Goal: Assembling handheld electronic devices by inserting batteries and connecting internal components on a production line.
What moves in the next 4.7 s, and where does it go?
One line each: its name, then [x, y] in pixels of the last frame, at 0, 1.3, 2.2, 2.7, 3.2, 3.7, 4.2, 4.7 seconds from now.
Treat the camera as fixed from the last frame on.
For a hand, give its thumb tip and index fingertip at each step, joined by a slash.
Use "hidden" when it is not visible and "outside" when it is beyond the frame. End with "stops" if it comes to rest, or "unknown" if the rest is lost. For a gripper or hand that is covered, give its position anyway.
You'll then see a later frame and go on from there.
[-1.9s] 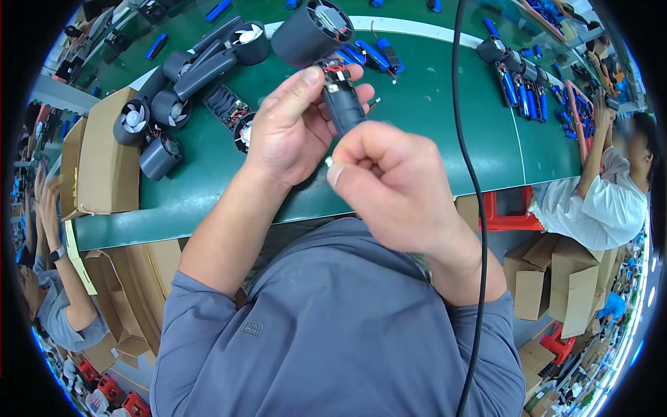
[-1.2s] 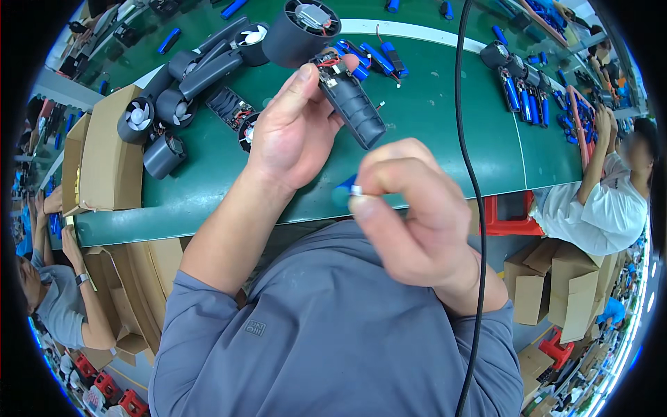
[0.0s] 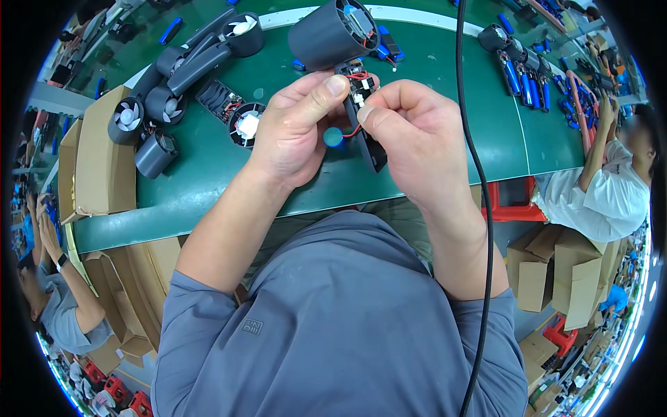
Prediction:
dark gray handheld fan: [352, 79] [316, 56] [329, 71] [342, 83] [346, 80] [326, 83] [331, 83] [368, 76]
blue battery with wire: [333, 138] [333, 118] [394, 134] [386, 132] [371, 119] [358, 117] [361, 116] [400, 115]
left hand: [335, 76]/[360, 81] [292, 49]/[327, 50] [344, 91]/[347, 64] [355, 103]/[354, 72] [365, 110]/[369, 77] [351, 106]/[353, 70] [356, 104]/[352, 75] [387, 133]/[375, 79]
right hand: [368, 110]/[366, 117] [378, 113]/[388, 92] [426, 140]/[419, 124] [388, 155]/[399, 144] [371, 135]/[384, 125] [365, 149]/[384, 126] [365, 146]/[376, 137] [388, 153]/[403, 122]

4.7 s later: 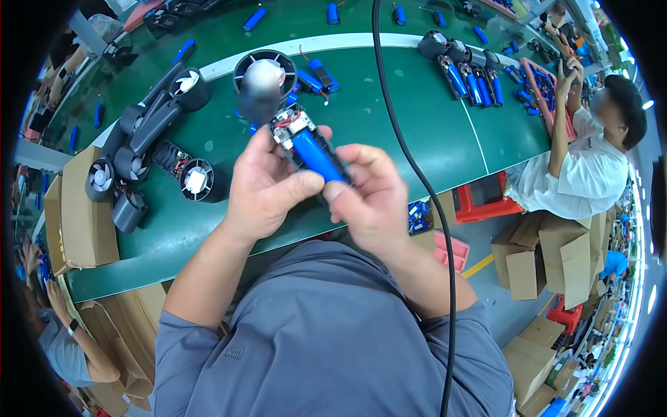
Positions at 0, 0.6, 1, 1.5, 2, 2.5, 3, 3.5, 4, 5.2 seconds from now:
dark gray handheld fan: [289, 123] [430, 69] stops
blue battery with wire: [317, 157] [439, 86] stops
dark gray handheld fan: [170, 109] [170, 109] [170, 109] [177, 107] [233, 99] [220, 110] [245, 100] [287, 108] [258, 108] [267, 115]
blue battery with wire: hidden [275, 138] [275, 138] [275, 138] [275, 138] [275, 138] [327, 118] [327, 120] [320, 121] [317, 117]
left hand: [317, 171]/[306, 119] [338, 203]/[336, 173] [344, 204]/[339, 177] [345, 202]/[346, 179] [260, 124]/[226, 72] [199, 97]/[239, 93] [274, 117]/[263, 92] [316, 130]/[307, 96] [301, 121]/[284, 98] [310, 140]/[288, 105]
right hand: [327, 187]/[339, 154] [448, 91]/[452, 90] [385, 130]/[382, 123] [201, 93]/[191, 61] [271, 94]/outside [321, 152]/[323, 143] [354, 83]/[347, 79] [345, 75]/[340, 76] [357, 71]/[350, 75] [314, 100]/[316, 111]

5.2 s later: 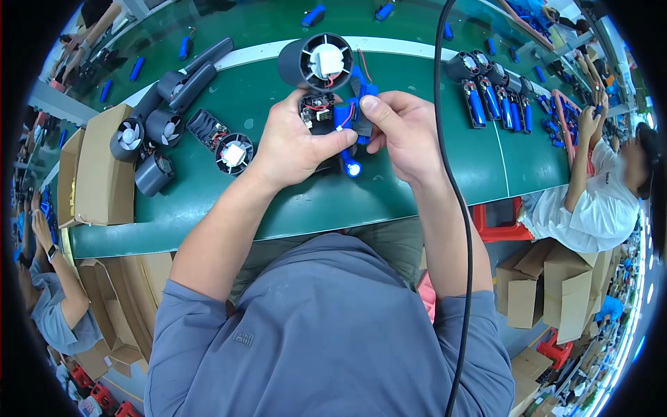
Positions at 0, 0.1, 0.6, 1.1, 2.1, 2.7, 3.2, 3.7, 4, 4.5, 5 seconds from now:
dark gray handheld fan: [317, 104] [319, 103] [312, 100] [317, 102] [308, 96] [297, 96] [300, 99] [306, 81] [321, 91] [327, 98] [330, 92]
blue battery with wire: [366, 115] [368, 116] [369, 113] [399, 121] [364, 148] [350, 159] [345, 164] [285, 202] [301, 177] [304, 179] [305, 173]
left hand: [355, 135]/[337, 99] [355, 132]/[339, 103] [349, 123]/[338, 100] [347, 102]/[337, 93] [344, 108]/[337, 91] [335, 110]/[328, 92] [337, 119]/[329, 99] [275, 68]/[331, 68] [302, 74]/[341, 81] [312, 81]/[346, 91] [326, 87]/[349, 90]
right hand: [365, 98]/[363, 109] [373, 96]/[361, 109] [387, 95]/[365, 104] [404, 103]/[399, 96] [357, 134]/[350, 125] [354, 127]/[346, 127] [348, 131]/[348, 134] [317, 152]/[321, 153] [334, 130]/[332, 137] [342, 132]/[338, 142] [345, 122]/[342, 136]

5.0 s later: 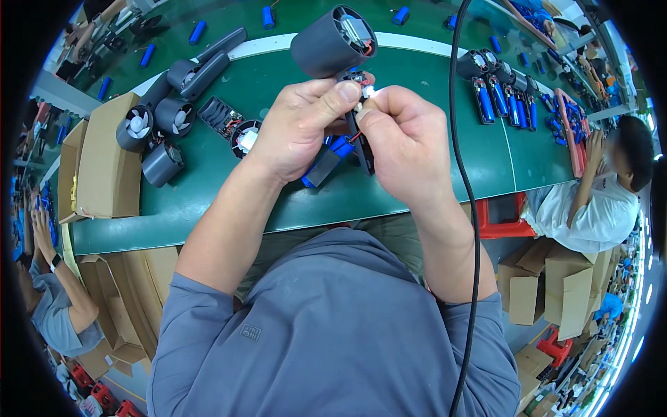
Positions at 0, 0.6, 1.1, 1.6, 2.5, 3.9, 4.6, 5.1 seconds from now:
dark gray handheld fan: [352, 83] [296, 60] [305, 66] [319, 73] [315, 89] [468, 89] stops
blue battery with wire: [327, 163] [326, 123] [368, 135] [354, 116] [351, 122] [477, 110] stops
blue battery with wire: hidden [377, 110] [377, 110] [377, 110] [377, 110] [377, 110] [327, 94] [347, 109]
blue battery with wire: hidden [390, 141] hidden hidden hidden [404, 138] [371, 119] [426, 120]
left hand: [350, 79]/[369, 83] [266, 50]/[312, 47] [310, 69]/[322, 51] [318, 66]/[347, 70] [347, 100]/[350, 86] [362, 129]/[360, 114] [353, 96]/[352, 82] [367, 111]/[367, 89]
right hand: [368, 113]/[364, 127] [336, 148]/[332, 133] [373, 167]/[387, 132] [361, 144]/[363, 118] [360, 147]/[364, 134] [386, 147]/[403, 108] [364, 133]/[375, 83] [408, 120]/[420, 96]

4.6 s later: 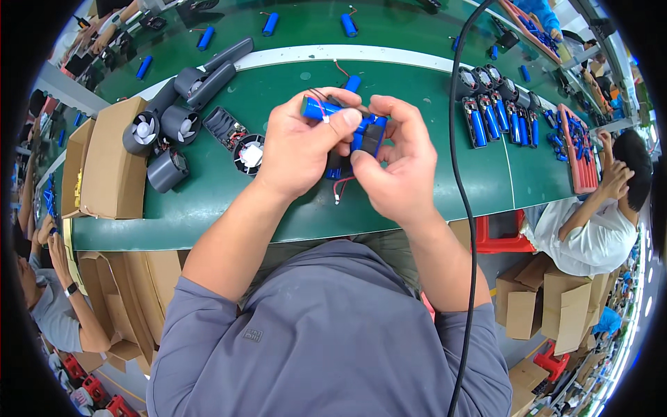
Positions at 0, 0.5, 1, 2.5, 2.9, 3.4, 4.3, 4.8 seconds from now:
dark gray handheld fan: [237, 140] [237, 140] [237, 140] [237, 140] [263, 141] [301, 132] [295, 94] [320, 103]
blue battery with wire: [327, 111] [346, 127] [347, 176] [405, 240] [394, 238] hidden hidden [311, 179]
blue battery with wire: [370, 137] [426, 136] [439, 143] stops
left hand: [353, 114]/[352, 99] [365, 130]/[367, 107] [380, 193]/[386, 164] [203, 153]/[226, 118] [237, 151]/[243, 131] [335, 159]/[322, 126] [265, 84]/[319, 74] [304, 100]/[333, 99]
right hand: [363, 150]/[375, 100] [409, 136]/[421, 112] [371, 159]/[355, 134] [409, 180]/[396, 175] [384, 200]/[378, 196] [348, 175]/[348, 173] [323, 195]/[328, 199] [331, 139]/[330, 147]

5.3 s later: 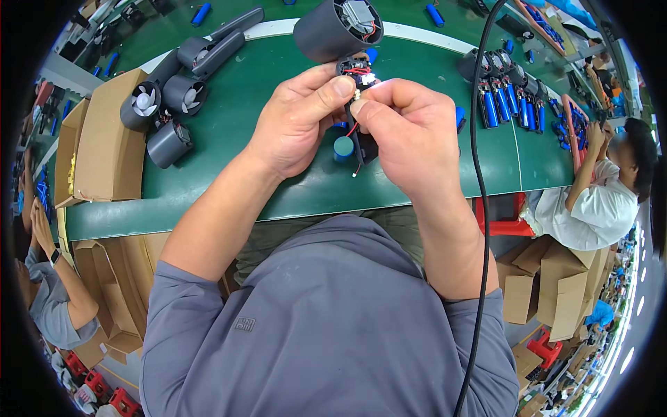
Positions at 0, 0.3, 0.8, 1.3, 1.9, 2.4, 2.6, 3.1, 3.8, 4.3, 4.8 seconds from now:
dark gray handheld fan: [354, 73] [354, 72] [290, 47] [298, 52] [325, 64] [330, 65] [325, 62] [332, 67] [308, 49] [310, 66] [428, 83]
blue battery with wire: [343, 148] [336, 143] [313, 108] [349, 102] [393, 100] [366, 114] [347, 105] [346, 107] [345, 86] [345, 105] [440, 116]
left hand: [344, 75]/[365, 69] [345, 75]/[366, 68] [276, 36]/[304, 38] [292, 55]/[316, 42] [321, 65]/[340, 58] [334, 76]/[344, 55] [313, 68]/[340, 55] [346, 86]/[349, 76] [336, 64]/[334, 57] [337, 87]/[336, 62] [405, 123]/[393, 122]
right hand: [359, 103]/[356, 110] [359, 96]/[355, 107] [328, 143]/[348, 116] [367, 126]/[362, 108] [427, 101]/[400, 100] [376, 133]/[376, 105] [353, 137]/[360, 101] [348, 135]/[356, 100] [354, 116]/[366, 97] [352, 134]/[363, 114] [451, 134]/[445, 133]

